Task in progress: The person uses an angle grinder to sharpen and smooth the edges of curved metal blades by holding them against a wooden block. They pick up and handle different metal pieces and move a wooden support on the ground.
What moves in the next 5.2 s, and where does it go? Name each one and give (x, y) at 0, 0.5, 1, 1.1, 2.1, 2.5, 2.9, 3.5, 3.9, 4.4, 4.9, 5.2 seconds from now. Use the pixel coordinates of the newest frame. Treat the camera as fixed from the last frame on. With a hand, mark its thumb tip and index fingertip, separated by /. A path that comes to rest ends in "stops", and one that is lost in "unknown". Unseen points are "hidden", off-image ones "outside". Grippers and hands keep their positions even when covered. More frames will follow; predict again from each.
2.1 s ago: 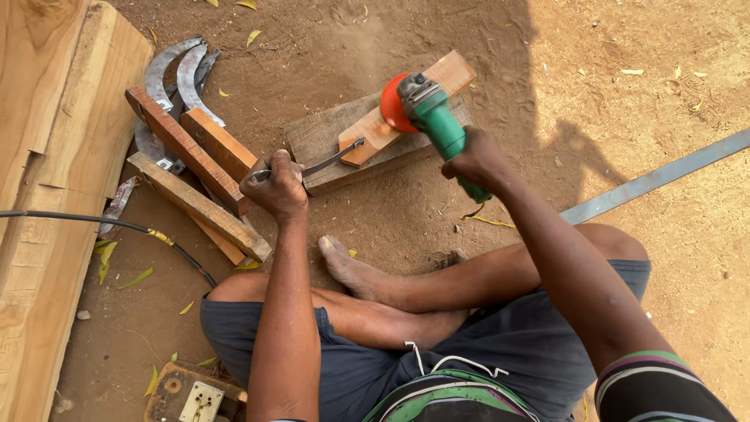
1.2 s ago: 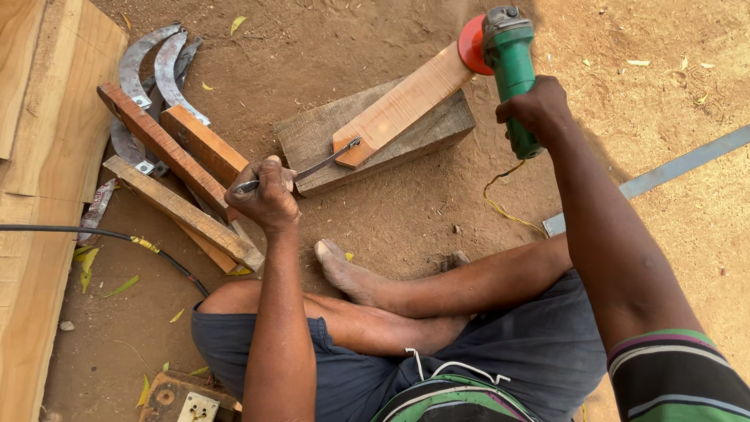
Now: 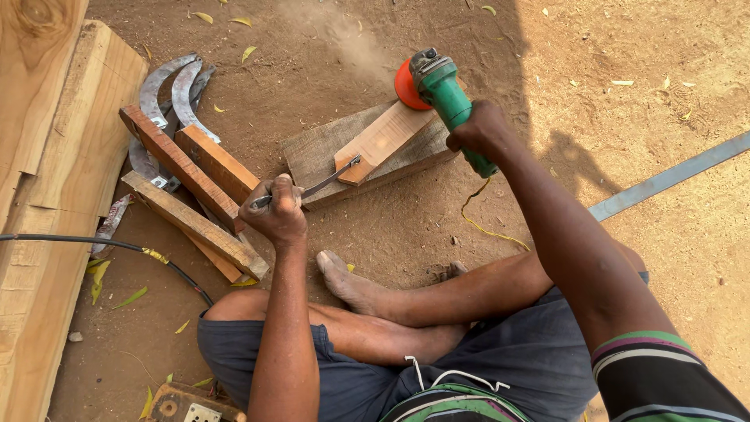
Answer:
green angle grinder with orange disc: (446, 98) (490, 86) (497, 98) (505, 112) (490, 108) (478, 126) (428, 189) (443, 137) (415, 130) (435, 137) (452, 136) (476, 111)
curved metal blade on pointed wooden base: (369, 149) (371, 149) (371, 146) (372, 145) (371, 146) (372, 133) (370, 135) (367, 138) (358, 143) (364, 146) (353, 167) (349, 168)
left hand: (280, 179)/(293, 192) (278, 182)/(292, 197) (274, 180)/(293, 196) (277, 183)/(294, 195) (278, 186)/(288, 202) (282, 150)/(295, 168) (295, 150)/(301, 176) (296, 152)/(307, 177) (293, 154)/(303, 180) (289, 164)/(299, 177) (249, 197)/(258, 216) (244, 193)/(256, 215)
right hand: (452, 146)/(463, 128) (490, 130)/(501, 117) (503, 143)/(509, 130) (513, 158)/(519, 139) (490, 153)/(505, 133) (485, 173)/(490, 150) (455, 234)/(454, 204) (458, 187)/(462, 164) (429, 177)/(436, 156) (444, 187)/(451, 163) (461, 186)/(470, 162) (471, 158)/(484, 143)

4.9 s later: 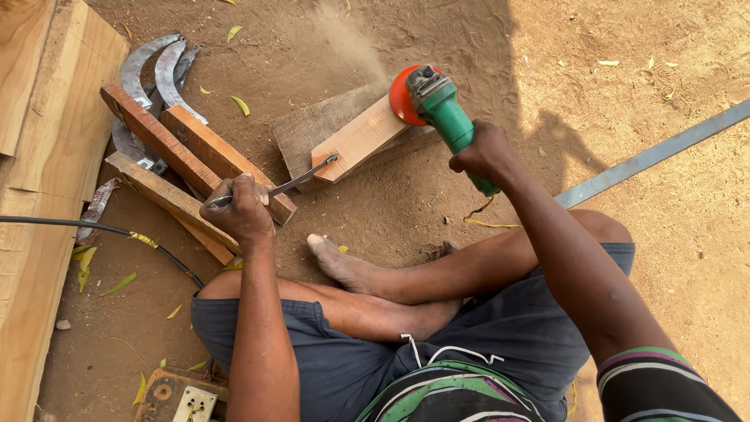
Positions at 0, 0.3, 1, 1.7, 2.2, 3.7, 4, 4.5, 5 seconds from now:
green angle grinder with orange disc: (446, 116) (470, 89) (418, 108) (430, 122) (461, 96) (416, 155) (432, 143) (482, 109) (456, 133)
curved metal blade on pointed wooden base: (348, 147) (345, 148) (346, 147) (347, 147) (348, 148) (349, 165) (361, 159) stops
left hand: (244, 177)/(254, 197) (239, 173)/(252, 195) (241, 177)/(251, 197) (238, 185)/(251, 196) (237, 183)/(243, 205) (207, 139)/(234, 144) stops
right hand: (456, 165)/(465, 142) (465, 137)/(479, 122) (428, 156)/(438, 133) (441, 171)/(449, 142) (467, 141)/(477, 124) (443, 208)/(441, 175) (453, 192)/(454, 163) (490, 161)/(501, 134) (472, 187)/(477, 154)

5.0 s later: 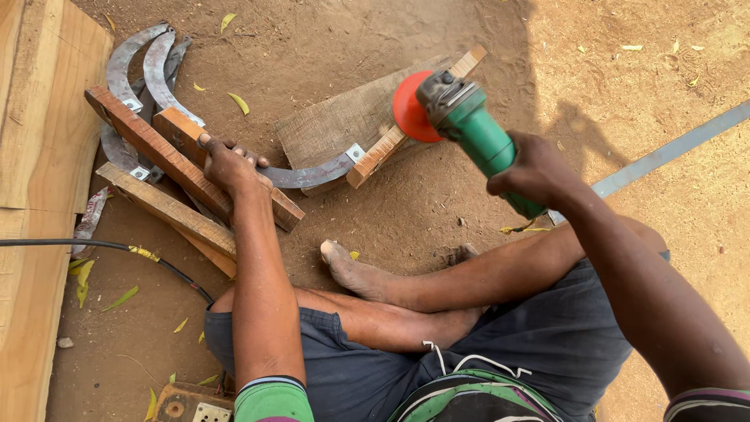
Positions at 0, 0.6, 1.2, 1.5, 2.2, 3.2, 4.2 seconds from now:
green angle grinder with orange disc: (475, 131) (469, 138) (522, 91) (537, 83) (489, 142) (519, 104) (506, 115)
curved metal blade on pointed wooden base: (367, 162) (367, 155) (365, 160) (365, 158) (372, 148) (368, 150) (338, 117)
left hand: (199, 142)/(231, 146) (203, 140)/(233, 144) (195, 134)/(225, 143) (185, 129)/(217, 133) (189, 117)/(234, 135) (169, 129)/(210, 143) (193, 114)/(196, 147)
right hand: (492, 189)/(496, 152) (489, 192)/(491, 160) (525, 145)/(538, 122) (535, 139)/(544, 117) (511, 196)/(514, 168) (514, 143)/(514, 134) (503, 156)/(507, 147)

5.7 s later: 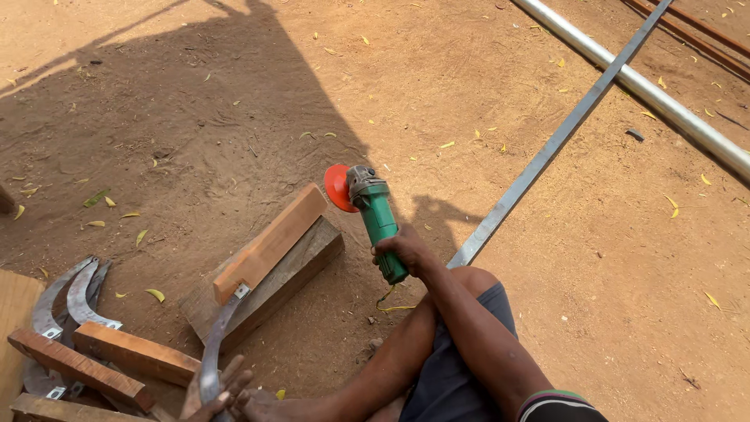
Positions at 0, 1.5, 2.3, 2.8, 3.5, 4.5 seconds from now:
green angle grinder with orange disc: (375, 215) (327, 227) (298, 265) (308, 245) (361, 184) (302, 256)
curved metal blade on pointed wooden base: (247, 270) (270, 286) (260, 290) (266, 284) (267, 285) (262, 289)
left hand: (229, 389)/(214, 344) (270, 353)/(275, 366) (266, 348)/(273, 362) (268, 353)/(274, 364) (265, 353)/(273, 366) (259, 352)/(265, 370)
right hand: (376, 247)/(379, 237) (350, 266)/(357, 239) (327, 299)/(324, 268) (338, 281)/(339, 254) (373, 216)/(383, 203) (330, 292)/(327, 266)

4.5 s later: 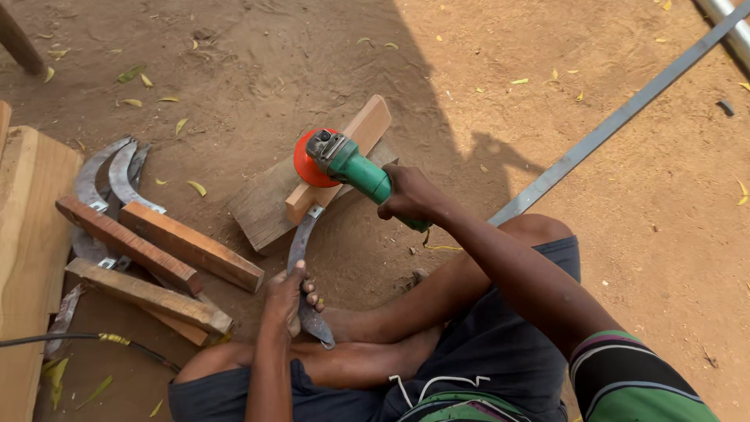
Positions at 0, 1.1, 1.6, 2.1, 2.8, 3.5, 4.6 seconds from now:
green angle grinder with orange disc: (359, 172) (430, 118) (459, 106) (450, 130) (450, 147) (401, 169) (422, 154)
curved metal blade on pointed wooden base: (308, 200) (301, 200) (303, 186) (305, 175) (323, 175) (323, 172) (320, 177)
left hand: (301, 261)/(304, 278) (277, 273)/(282, 286) unknown
right hand: (384, 214)/(382, 188) (430, 158)/(436, 145) (446, 153)/(449, 130) (440, 167)/(443, 150) (449, 180)/(452, 165) (416, 209)/(410, 182) (431, 190)/(430, 174)

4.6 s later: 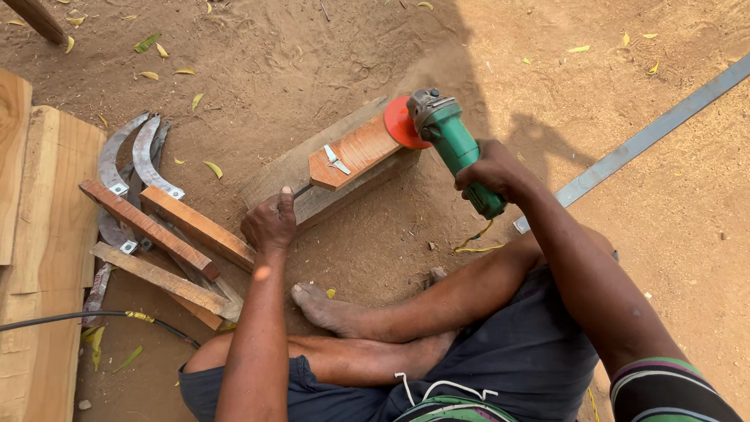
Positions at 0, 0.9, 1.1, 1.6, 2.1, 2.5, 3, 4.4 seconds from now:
green angle grinder with orange disc: (451, 141) (454, 113) (475, 111) (449, 121) (418, 173) (477, 135) (394, 146) (440, 121)
right hand: (458, 183)/(459, 162) (457, 154)/(465, 140) (468, 148)/(478, 137) (447, 165)/(454, 148) (434, 219)/(435, 195) (473, 174)/(484, 160) (413, 192)/(414, 167) (445, 165)/(454, 151)

